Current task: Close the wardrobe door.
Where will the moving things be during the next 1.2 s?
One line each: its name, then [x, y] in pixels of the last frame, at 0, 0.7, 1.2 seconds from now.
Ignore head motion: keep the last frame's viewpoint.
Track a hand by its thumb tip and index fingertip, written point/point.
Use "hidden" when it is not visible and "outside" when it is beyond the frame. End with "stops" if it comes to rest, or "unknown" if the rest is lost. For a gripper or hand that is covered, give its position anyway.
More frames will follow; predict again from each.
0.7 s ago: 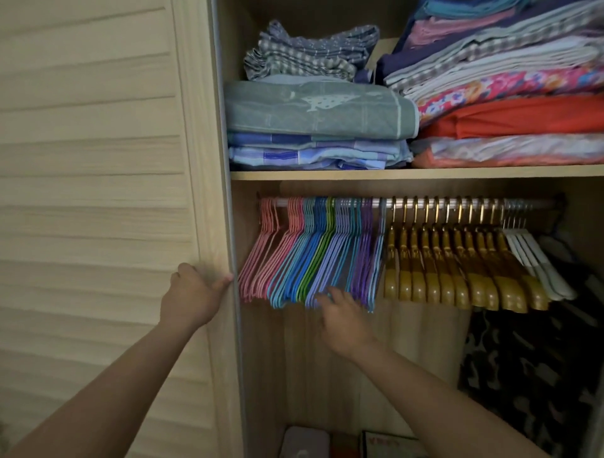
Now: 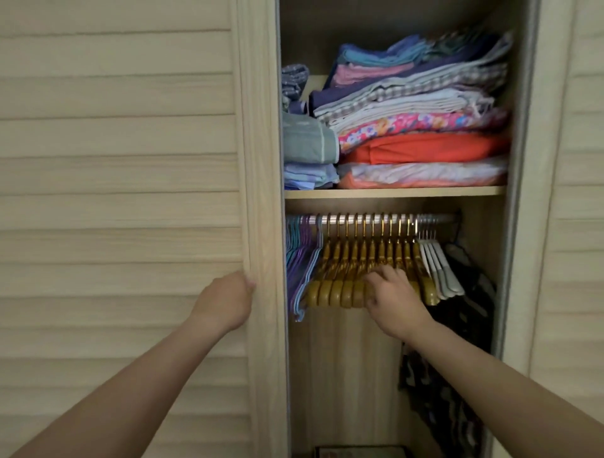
light wooden louvered sliding wardrobe door: [137, 231] [321, 227] [372, 224]
left hand: [248, 277]/[242, 292] [445, 277]/[433, 295] [518, 275]/[496, 282]
right hand: [367, 295]/[360, 272] [545, 305]/[545, 274] [567, 313]/[537, 291]

